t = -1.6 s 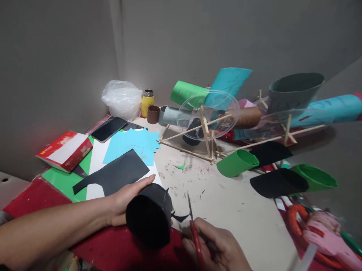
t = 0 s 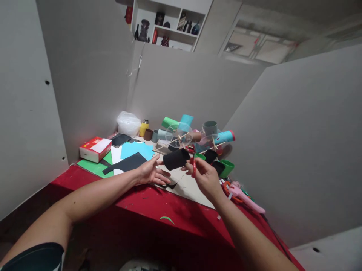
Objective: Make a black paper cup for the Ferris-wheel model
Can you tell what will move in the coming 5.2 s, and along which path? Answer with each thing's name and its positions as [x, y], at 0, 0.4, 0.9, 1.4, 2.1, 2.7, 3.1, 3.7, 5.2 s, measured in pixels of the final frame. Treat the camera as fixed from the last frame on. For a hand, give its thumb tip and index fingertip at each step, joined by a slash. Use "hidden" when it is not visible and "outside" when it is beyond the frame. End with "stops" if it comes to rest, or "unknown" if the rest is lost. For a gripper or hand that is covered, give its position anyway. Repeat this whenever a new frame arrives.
black paper cup: [176, 159] [189, 165] [184, 167] [189, 169] [204, 175] [184, 175] [169, 169] [165, 178] hidden
red-handled scissors: [195, 163] [203, 162] [195, 164] [201, 167] [231, 177] [201, 177] [213, 161] [191, 170] [177, 183]
left hand: [160, 153]/[168, 166] [172, 184]/[171, 176] [168, 191]/[168, 192] [148, 257]/[151, 249] [176, 169]/[178, 177] [180, 169]/[186, 176] [170, 165]/[180, 171] [170, 166]/[176, 173] unknown
right hand: [184, 163]/[187, 167] [195, 159]/[196, 163] [188, 163]/[187, 162] [193, 164]/[192, 166] [222, 172]/[213, 178] [194, 182]/[200, 187] [203, 158]/[197, 161] [185, 170]/[184, 176] [180, 191]/[184, 193]

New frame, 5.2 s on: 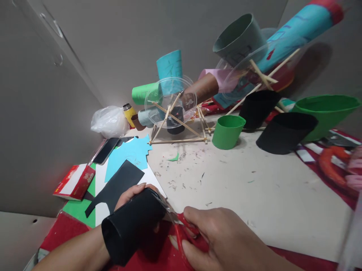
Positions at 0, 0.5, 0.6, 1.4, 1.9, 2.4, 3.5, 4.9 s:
black paper cup: hidden [133, 223] [133, 224] [134, 221] [134, 221] [136, 228] [138, 228] [154, 187]
red-handled scissors: [177, 219] [177, 218] [177, 219] [178, 218] [181, 217] [186, 215] [186, 219] [216, 195]
right hand: [185, 238]/[194, 242] [188, 234]/[197, 242] [188, 235]/[197, 243] [187, 232]/[199, 241] [191, 229]/[206, 240] [194, 234]/[208, 243] [193, 229]/[211, 243] [191, 209]/[184, 189]

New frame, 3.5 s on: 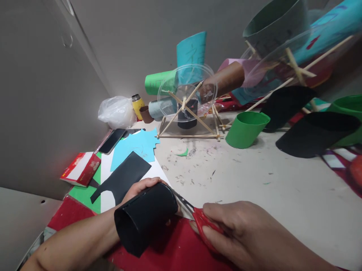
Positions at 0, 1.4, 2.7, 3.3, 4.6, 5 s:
black paper cup: [145, 218] [163, 179] [174, 192] [169, 186] [164, 188] [163, 171]
red-handled scissors: [195, 213] [237, 191] [229, 214] [238, 211] [170, 195] [238, 178]
left hand: [156, 178]/[168, 192] [154, 170]/[177, 176] [158, 179]/[180, 183] [156, 173]/[172, 177] [160, 169]/[174, 176] [153, 168]/[168, 169]
right hand: [202, 224]/[222, 239] [207, 204]/[198, 183] [199, 229]/[186, 186] [209, 205]/[203, 170] [159, 197]/[166, 204] [194, 180]/[195, 165]

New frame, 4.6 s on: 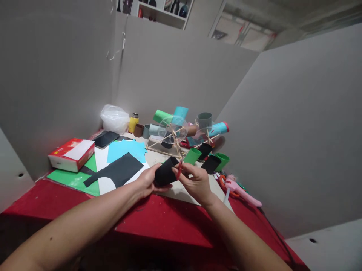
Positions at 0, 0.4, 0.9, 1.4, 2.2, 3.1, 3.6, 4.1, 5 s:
black paper cup: [166, 172] [160, 166] [172, 171] [185, 174] [165, 165] [172, 183] [175, 183] [171, 186] [175, 187]
red-handled scissors: [180, 167] [210, 156] [196, 170] [194, 165] [209, 166] [179, 186] [180, 188] stops
left hand: [161, 163]/[167, 169] [154, 162]/[163, 165] [161, 161]/[172, 166] [181, 181]/[174, 157] [180, 178]/[168, 147] [170, 189]/[176, 170] [177, 189]/[180, 170] [173, 193]/[175, 171] [179, 198]/[181, 173]
right hand: [173, 169]/[175, 174] [197, 156]/[194, 154] [185, 174]/[184, 162] [189, 168]/[188, 170] [204, 166]/[197, 172] [178, 198]/[189, 197] [179, 199]/[190, 200] [180, 197]/[194, 199] [182, 201]/[195, 202]

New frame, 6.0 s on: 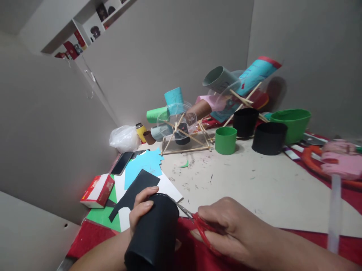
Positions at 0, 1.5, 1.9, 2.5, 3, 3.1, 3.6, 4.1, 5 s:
black paper cup: hidden [147, 221] [147, 224] [154, 230] [155, 233] [154, 232] [147, 179] [153, 182] [154, 211]
red-handled scissors: [195, 218] [196, 212] [196, 211] [196, 213] [195, 212] [195, 212] [196, 205] [198, 198] [195, 210]
right hand: [197, 230]/[218, 240] [204, 223]/[221, 229] [203, 224]/[220, 230] [200, 224]/[220, 234] [204, 223]/[221, 230] [203, 222]/[221, 230] [201, 219]/[217, 226] [190, 209]/[215, 216] [189, 225]/[212, 228]

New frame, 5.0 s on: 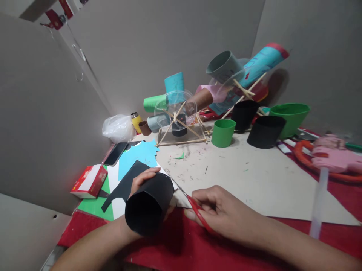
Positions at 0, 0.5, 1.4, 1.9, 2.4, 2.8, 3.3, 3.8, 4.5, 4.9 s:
black paper cup: [149, 203] [150, 204] [151, 203] [152, 207] stops
left hand: [174, 205]/[156, 176] [175, 205]/[157, 176] [174, 203]/[158, 173] [176, 209]/[159, 178] [173, 208]/[161, 178] [174, 209]/[159, 178] [175, 210]/[159, 178] [175, 210]/[161, 180] stops
right hand: [184, 216]/[207, 219] [182, 217]/[210, 220] [188, 209]/[211, 218] [187, 214]/[211, 220] [188, 217]/[213, 219] [188, 217]/[214, 220] [186, 217]/[214, 220] [185, 219]/[215, 221] stops

